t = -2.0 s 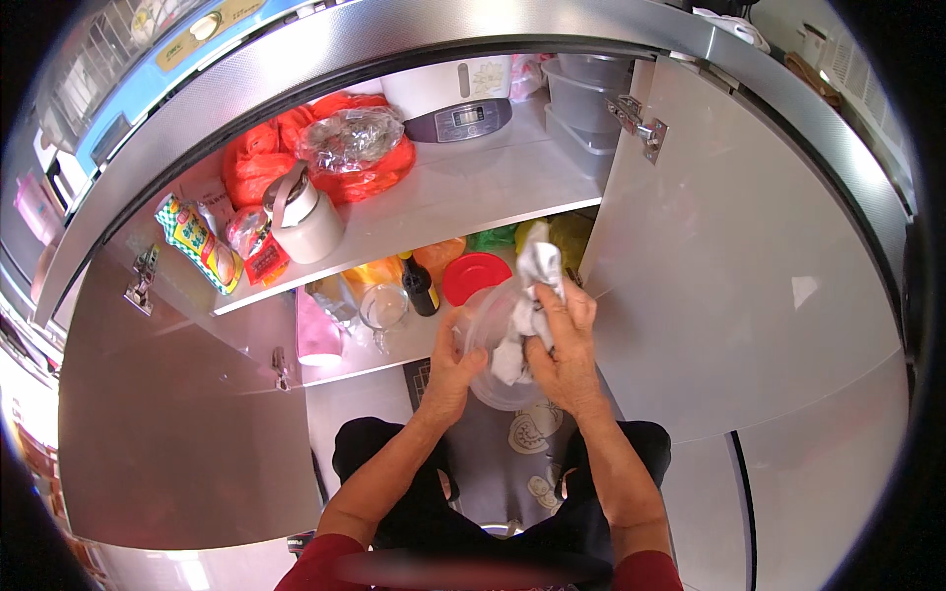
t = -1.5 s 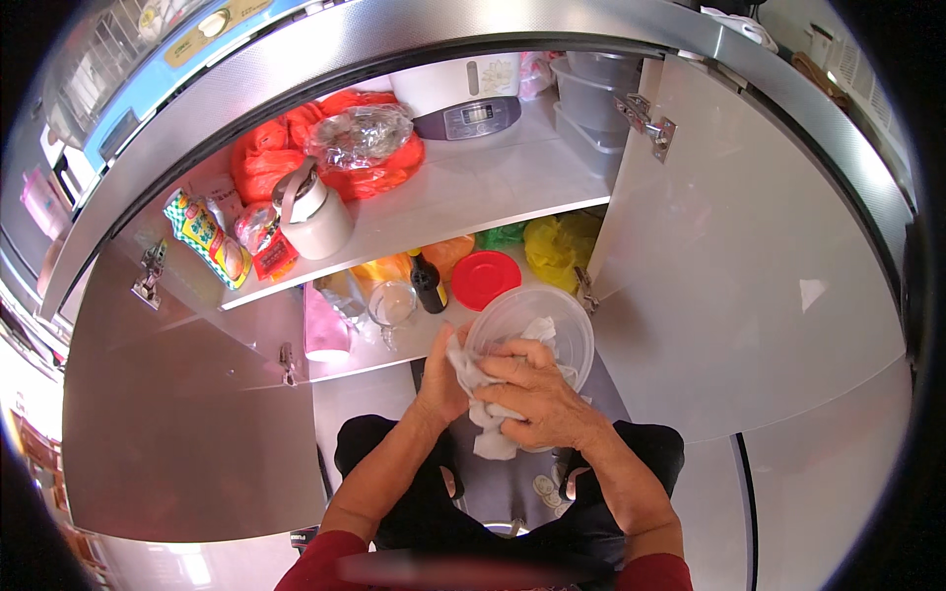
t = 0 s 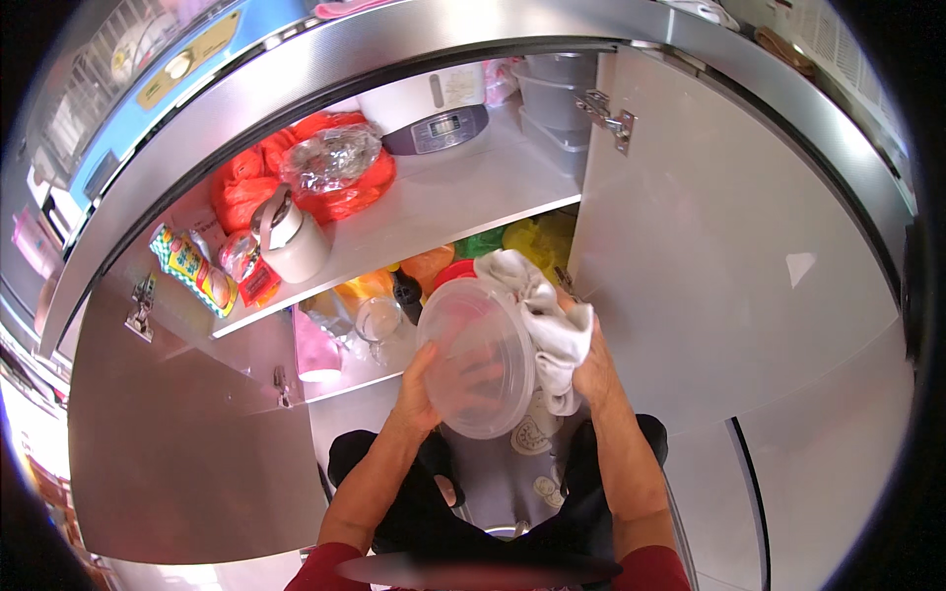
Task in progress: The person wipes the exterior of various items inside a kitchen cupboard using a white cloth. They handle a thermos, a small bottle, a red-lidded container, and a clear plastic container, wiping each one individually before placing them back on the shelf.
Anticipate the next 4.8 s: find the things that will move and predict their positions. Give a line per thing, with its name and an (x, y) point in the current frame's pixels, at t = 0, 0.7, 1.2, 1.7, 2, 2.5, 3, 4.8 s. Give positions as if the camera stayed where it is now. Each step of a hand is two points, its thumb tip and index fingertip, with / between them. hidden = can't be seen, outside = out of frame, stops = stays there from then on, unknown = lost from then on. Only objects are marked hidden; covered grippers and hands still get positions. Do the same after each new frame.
round clear plastic container: (476, 358) (463, 341) (498, 357) (498, 363) (505, 373) (492, 345) (490, 345) (454, 315)
white cloth: (547, 325) (512, 344) (559, 329) (557, 345) (547, 358) (531, 343) (514, 347) (505, 326)
left hand: (427, 341)/(467, 322) (425, 322)/(467, 310) (444, 333)/(480, 336) (455, 343)/(449, 329) (487, 382)/(483, 343) (508, 385)/(471, 324) (502, 392)/(458, 328) (429, 332)/(445, 315)
right hand: (529, 331)/(531, 291) (510, 381)/(508, 333) (550, 332)/(541, 300) (546, 316)/(534, 303) (541, 324)/(528, 322) (537, 311)/(529, 311) (519, 332)/(528, 303) (508, 329)/(511, 307)

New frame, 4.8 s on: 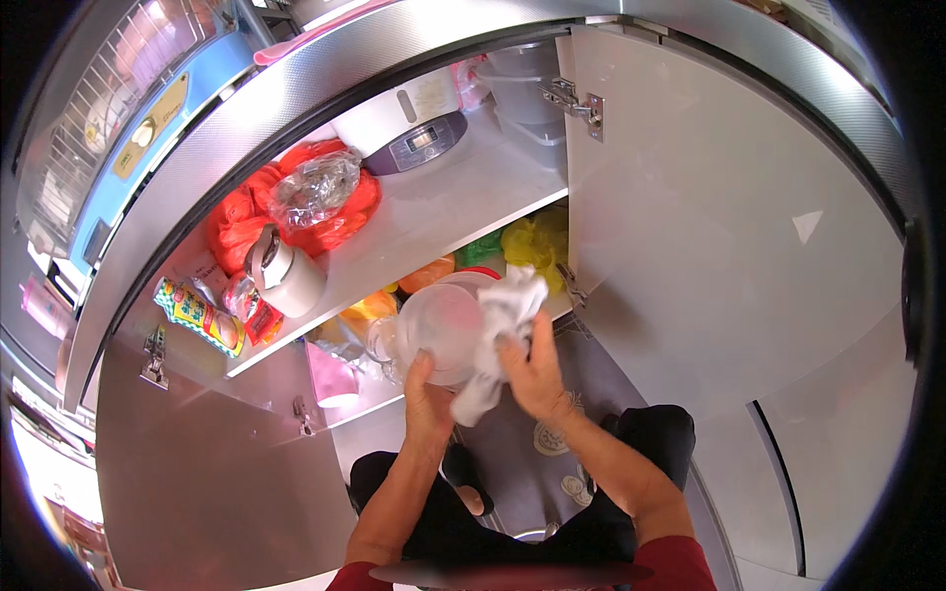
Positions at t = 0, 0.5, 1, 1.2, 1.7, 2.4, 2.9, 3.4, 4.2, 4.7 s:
round clear plastic container: (449, 331) (442, 310) (488, 359) (483, 349) (472, 342) (473, 325) (481, 322) (484, 322) (413, 207) (414, 182)
white cloth: (500, 337) (466, 362) (539, 296) (540, 290) (512, 353) (543, 324) (535, 334) (541, 346) stops
left hand: (424, 352)/(442, 331) (402, 348)/(444, 328) (446, 389)/(458, 351) (444, 370)/(462, 343) (488, 363)/(445, 343) (497, 367)/(432, 329) (423, 344)/(423, 334) (454, 352)/(465, 333) (402, 216)/(402, 220) (404, 183)/(396, 205)
right hand: (503, 340)/(504, 316) (491, 377)/(475, 345) (536, 289)/(544, 247) (542, 296)/(552, 258) (519, 339)/(512, 309) (549, 309)/(556, 276) (531, 331)/(537, 292) (540, 325)/(534, 301) (538, 338)/(526, 310) (536, 335)/(527, 308)

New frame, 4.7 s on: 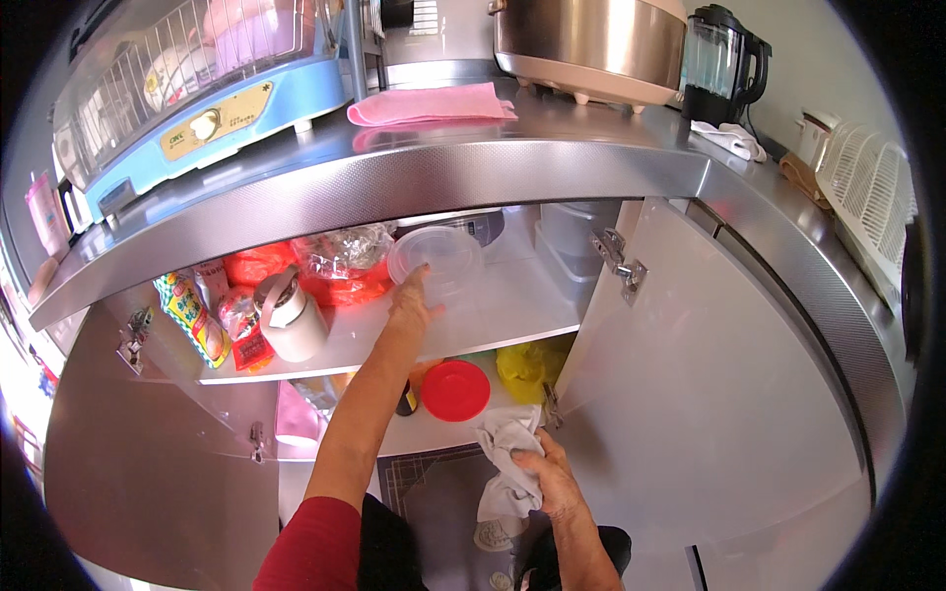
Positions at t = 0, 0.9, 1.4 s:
round clear plastic container: (436, 264) (376, 306) (380, 304)
white cloth: (510, 462) (509, 476) (539, 453)
left hand: (428, 266)/(412, 279) (344, 305)/(324, 317) (543, 242)/(531, 244)
right hand: (515, 456)/(512, 427) (516, 468)/(510, 436) (548, 443)/(545, 418)

